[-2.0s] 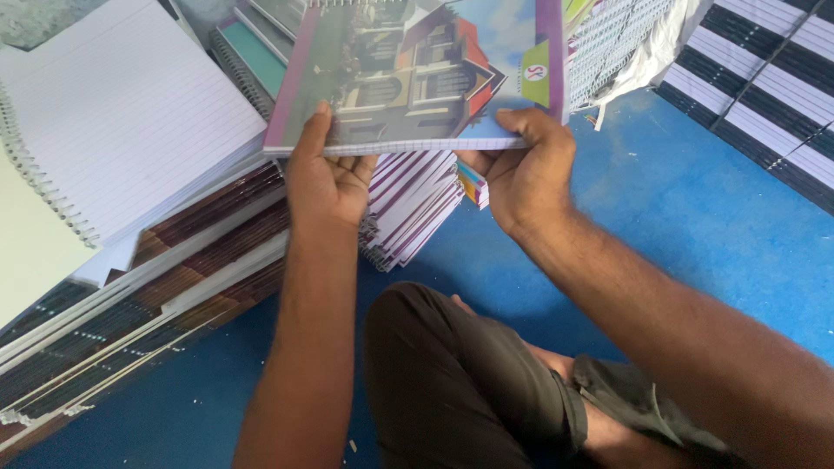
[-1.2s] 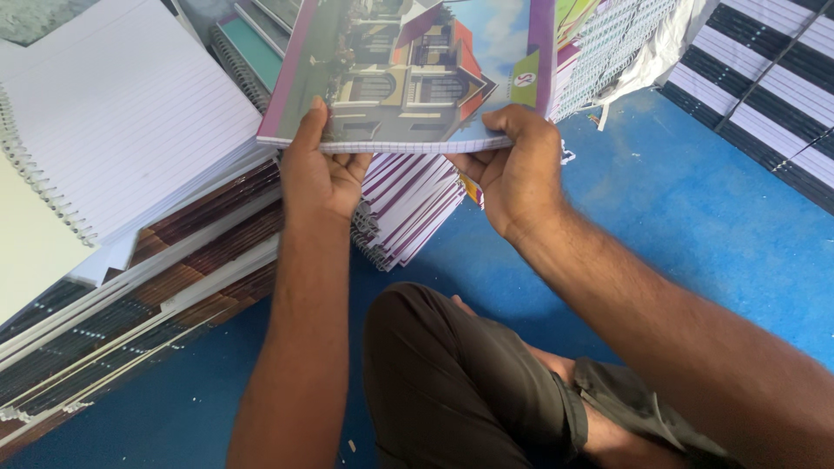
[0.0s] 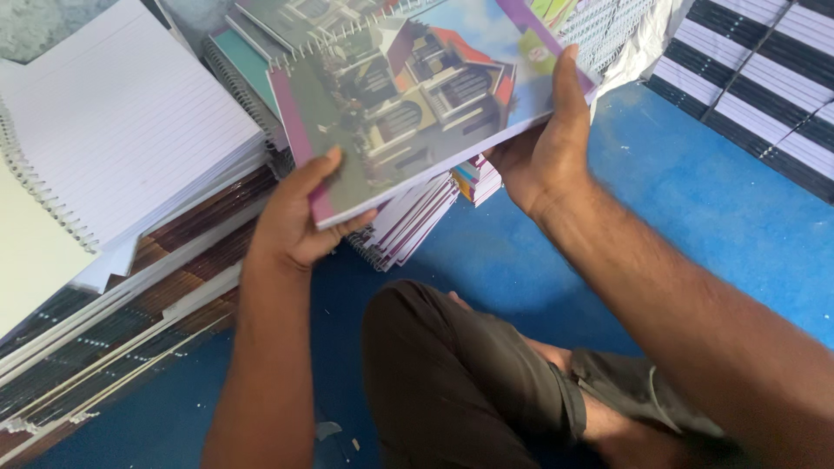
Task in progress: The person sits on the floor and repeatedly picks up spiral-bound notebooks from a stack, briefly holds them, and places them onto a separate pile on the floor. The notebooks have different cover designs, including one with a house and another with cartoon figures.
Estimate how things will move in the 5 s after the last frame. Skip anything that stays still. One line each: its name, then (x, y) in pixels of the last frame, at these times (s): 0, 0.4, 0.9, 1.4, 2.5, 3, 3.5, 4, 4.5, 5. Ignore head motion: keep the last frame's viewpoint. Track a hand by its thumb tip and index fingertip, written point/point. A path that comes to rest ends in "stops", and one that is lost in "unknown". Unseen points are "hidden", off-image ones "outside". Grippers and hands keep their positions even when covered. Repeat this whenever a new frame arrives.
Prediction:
purple spiral notebook with house cover: (430, 104) (428, 116) (452, 118) (503, 130) (599, 145) (625, 147) (642, 155) (645, 166) (651, 169) (659, 192)
left hand: (337, 152)/(365, 147) (379, 194)/(367, 158) (409, 208)/(389, 161) (424, 203)/(404, 163) (530, 213)/(511, 177) (554, 214)/(534, 180) (564, 220)/(552, 197) (572, 224)/(559, 203) (580, 224)/(569, 204) (559, 226)/(546, 214)
right hand: (574, 54)/(511, 55) (491, 121)/(497, 90) (486, 156)/(501, 112) (534, 173)/(545, 125) (640, 190)/(644, 153) (665, 197)/(669, 158) (680, 201)/(686, 164) (681, 214)/(688, 180) (675, 211)/(680, 177) (692, 219)/(690, 184)

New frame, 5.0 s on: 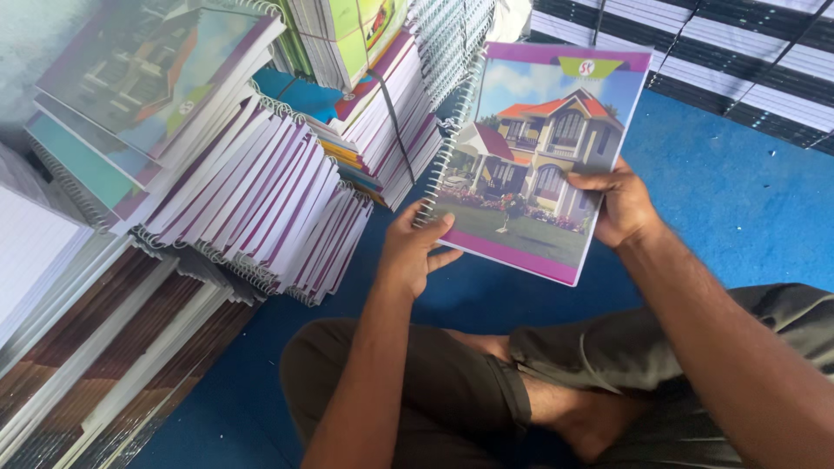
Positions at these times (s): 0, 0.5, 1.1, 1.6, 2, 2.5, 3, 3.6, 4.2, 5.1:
purple spiral notebook with house cover: (537, 158) (530, 171) (512, 199) (513, 178) (521, 153) (536, 126) (554, 104) stops
left hand: (450, 218)/(441, 205) (458, 232)/(446, 210) (456, 239)/(448, 222) (449, 244)/(409, 222) (475, 264)/(442, 231) (473, 261)/(444, 227) (477, 261)/(449, 228) (479, 265)/(453, 232) (521, 181)/(526, 119) (239, 112)/(141, 45)
right hand: (573, 178)/(566, 141) (561, 186)/(558, 158) (536, 238)/(555, 202) (538, 227)/(567, 196) (541, 202)/(568, 175) (555, 174)/(586, 149) (570, 158)/(601, 134) (571, 158)/(609, 138) (569, 148)/(591, 94) (537, 176)/(545, 124)

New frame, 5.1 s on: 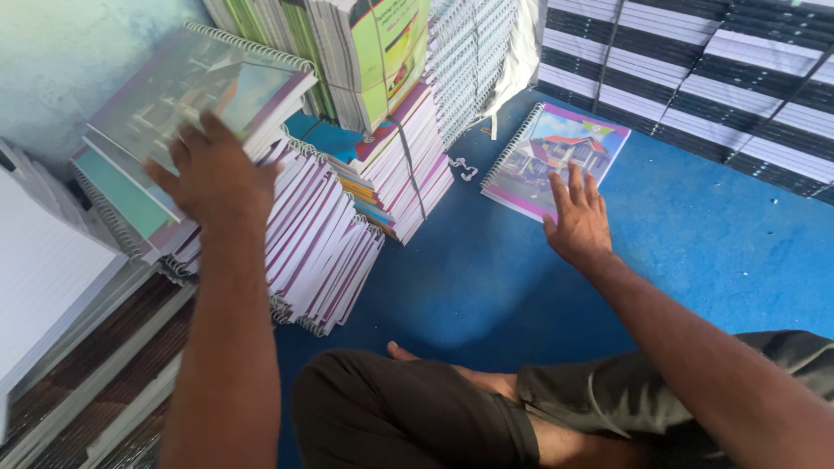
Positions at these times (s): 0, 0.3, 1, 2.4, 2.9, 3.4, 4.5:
purple spiral notebook with house cover: (198, 104) (200, 124) (253, 171) (396, 234) (442, 160) (501, 133) (550, 141)
left hand: (276, 162)/(199, 107) (235, 170)/(218, 151) (345, 227)/(326, 211) (323, 287)/(334, 254) (402, 250)/(426, 235) (452, 245)/(453, 214) (516, 206)/(512, 188)
right hand: (546, 220)/(553, 172) (536, 242)/(543, 198) (388, 220)/(377, 188) (475, 195)/(453, 167) (473, 257)/(453, 213) (512, 222)/(502, 190) (606, 238)/(567, 214)

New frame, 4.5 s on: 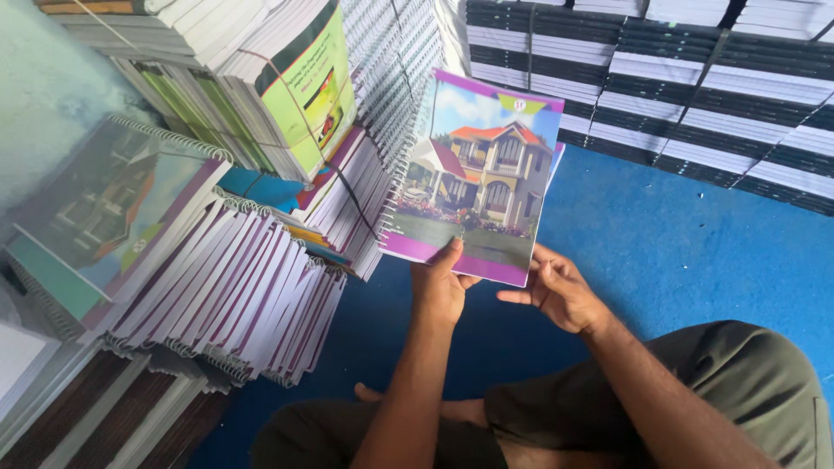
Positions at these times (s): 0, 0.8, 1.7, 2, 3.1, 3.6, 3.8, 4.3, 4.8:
purple spiral notebook with house cover: (477, 176) (495, 228) (506, 211) (506, 211) (502, 185) (507, 174) (514, 171) (512, 172) (507, 168)
left hand: (457, 239)/(454, 220) (477, 258)/(478, 257) (478, 350)/(467, 331) stops
right hand: (544, 261)/(509, 240) (524, 270)/(514, 261) (506, 286)/(529, 235) (509, 283)/(507, 250) (501, 243)/(505, 231) (508, 227)/(514, 223) (507, 221)/(515, 218) (511, 235)/(513, 220) (506, 239)/(509, 216)

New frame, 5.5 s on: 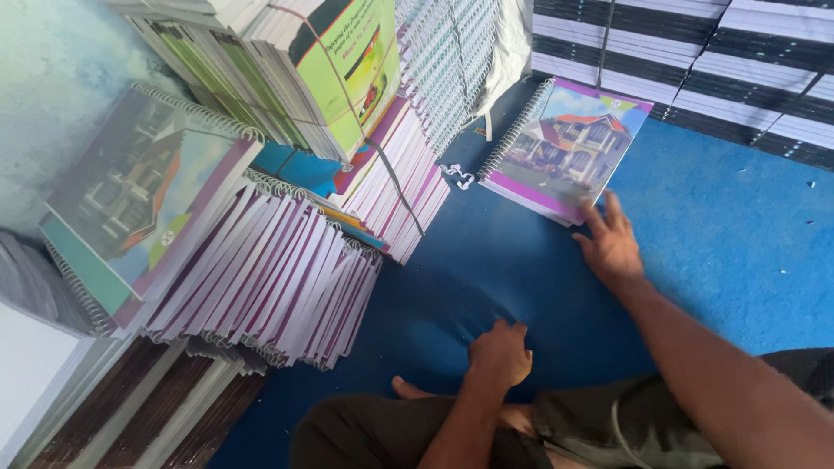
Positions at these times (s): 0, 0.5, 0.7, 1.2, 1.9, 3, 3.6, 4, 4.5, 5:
purple spiral notebook with house cover: (147, 185) (147, 185) (147, 185) (147, 185) (178, 243) (619, 211) (644, 200) (585, 211) (552, 215) (545, 220)
left hand: (528, 352)/(518, 329) (530, 341)/(520, 308) (491, 282)/(476, 234) (276, 179)/(210, 134) (285, 183)/(250, 153) (535, 241)/(518, 193) (501, 287)/(523, 259) (516, 249)/(516, 229) (520, 242)/(519, 232) (522, 245)/(521, 237)
right hand: (575, 238)/(587, 201) (569, 254)/(581, 210) (568, 261)/(583, 215) (559, 260)/(576, 218) (458, 305)/(487, 206) (610, 273)/(626, 240) (679, 272)/(663, 222) (644, 228)/(617, 201) (566, 263)/(560, 232) (566, 266)/(565, 244)

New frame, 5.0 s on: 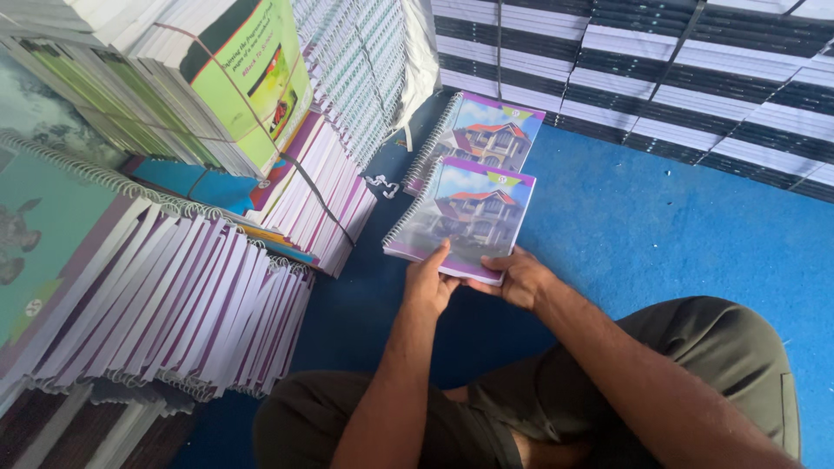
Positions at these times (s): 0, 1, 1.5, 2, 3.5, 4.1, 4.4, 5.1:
purple spiral notebook with house cover: (461, 219) (481, 183) (482, 182) (481, 177) (484, 150) (476, 162) (480, 149) (482, 150)
left hand: (445, 244)/(445, 238) (453, 256)/(445, 251) (454, 257)/(451, 250) (454, 258)/(451, 251) (456, 260)/(454, 253) stops
right hand: (485, 260)/(484, 240) (494, 226)/(499, 210) (492, 232)/(498, 223) (495, 225)/(490, 230) (509, 206)/(510, 217) (488, 218)/(486, 227) (504, 204)/(502, 211) (470, 241)/(465, 211)

